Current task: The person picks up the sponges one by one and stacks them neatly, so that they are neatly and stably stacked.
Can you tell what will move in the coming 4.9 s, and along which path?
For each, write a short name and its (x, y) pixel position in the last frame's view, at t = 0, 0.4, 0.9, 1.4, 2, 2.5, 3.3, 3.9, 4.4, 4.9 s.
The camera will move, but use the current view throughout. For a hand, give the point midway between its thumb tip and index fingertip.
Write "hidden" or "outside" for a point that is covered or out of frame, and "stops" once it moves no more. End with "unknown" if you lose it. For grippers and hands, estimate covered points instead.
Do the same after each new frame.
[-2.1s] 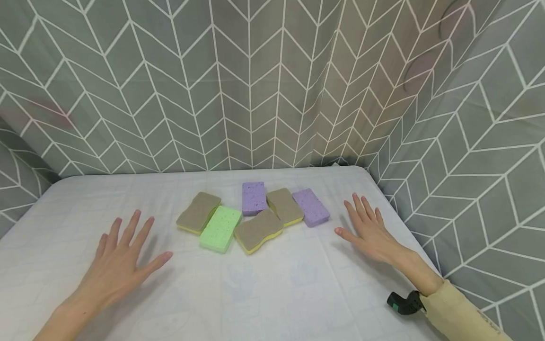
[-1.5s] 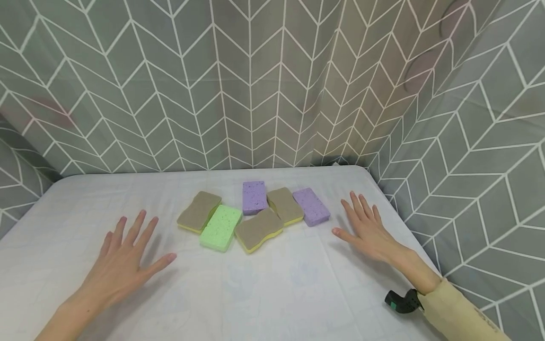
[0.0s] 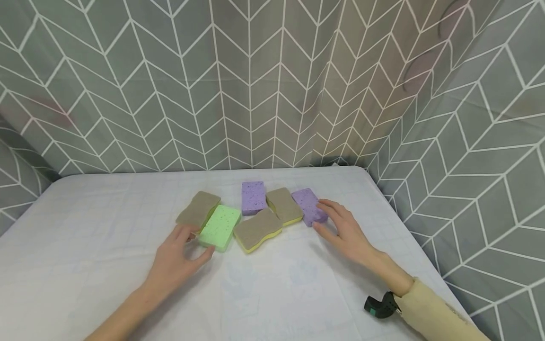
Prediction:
green sponge: (220, 227) (220, 227) (220, 226) (220, 224) (219, 222) (220, 221) (232, 227) (245, 240) (249, 246) (253, 251)
left hand: (201, 243) (210, 244) (210, 243) (208, 242) (204, 238) (203, 237) (210, 242) (219, 252) (224, 256) (226, 260)
right hand: (316, 217) (313, 216) (296, 226) (284, 236) (282, 238) (282, 238) (280, 239) (275, 246) stops

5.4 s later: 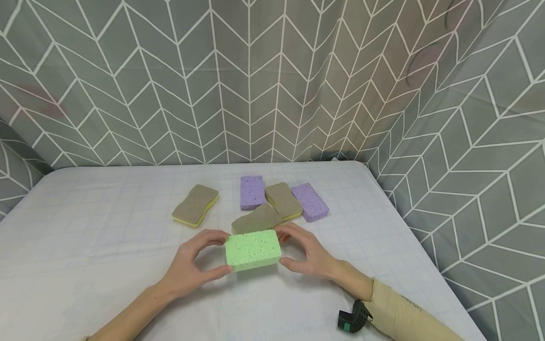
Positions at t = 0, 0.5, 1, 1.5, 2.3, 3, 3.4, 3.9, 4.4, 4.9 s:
green sponge: (253, 250) (254, 257) (255, 263) (253, 260) stops
left hand: (226, 256) (228, 262) (232, 268) (232, 266) (232, 263) stops
right hand: (274, 249) (274, 258) (273, 263) (271, 260) (270, 257) (271, 251) (286, 230) (309, 210) (315, 207) (315, 209)

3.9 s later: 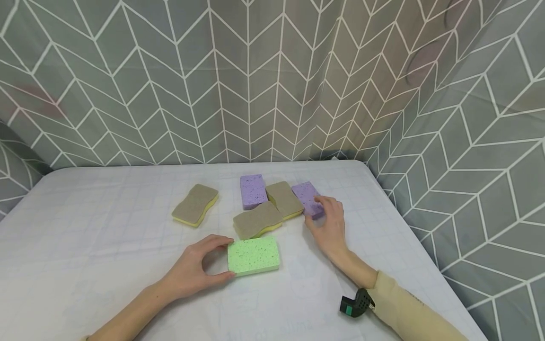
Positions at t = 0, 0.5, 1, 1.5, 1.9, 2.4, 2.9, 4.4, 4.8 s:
purple sponge: (309, 200) (310, 200) (310, 200) (310, 200) (310, 200) (313, 199) (313, 195) (267, 233) (260, 249)
right hand: (309, 209) (315, 206) (315, 208) (316, 208) (316, 209) (318, 207) (319, 204) (283, 237) (274, 250)

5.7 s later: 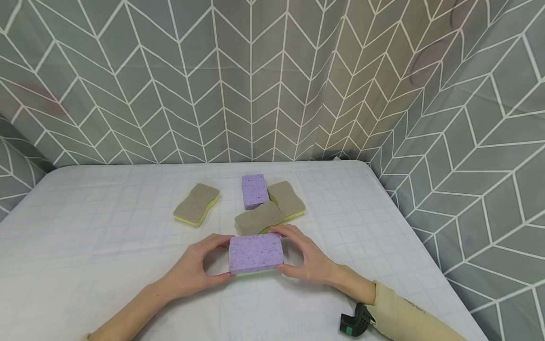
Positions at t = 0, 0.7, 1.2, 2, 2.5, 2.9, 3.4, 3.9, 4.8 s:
right hand: (272, 250) (272, 249) (272, 250) (272, 249) (284, 229) (287, 224) (292, 219) (299, 213) (301, 202)

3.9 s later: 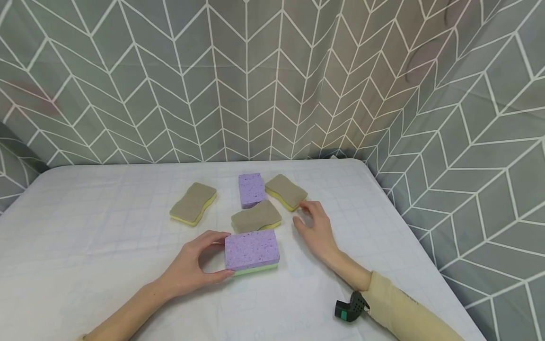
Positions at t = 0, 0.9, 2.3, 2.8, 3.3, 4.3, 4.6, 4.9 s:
right hand: (296, 211) (298, 201) (302, 199) (303, 199) (302, 199) (299, 201) (298, 202) (293, 205)

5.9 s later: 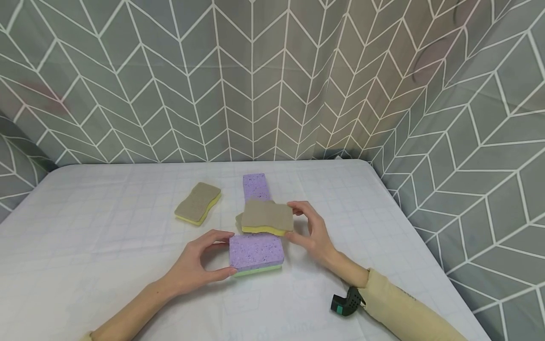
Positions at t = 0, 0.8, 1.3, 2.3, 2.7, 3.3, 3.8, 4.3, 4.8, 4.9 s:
purple sponge: (256, 251) (257, 259) (257, 264) stops
yellow sponge with gray scouring pad: (267, 217) (260, 237) (258, 242) stops
yellow sponge with gray scouring pad: (240, 222) (240, 222) (240, 222) (240, 222) (240, 222) (240, 222) (240, 222) (266, 214) stops
right hand: (285, 219) (278, 235) (276, 238) (275, 241) (274, 239) (282, 212) (275, 208) (275, 213) stops

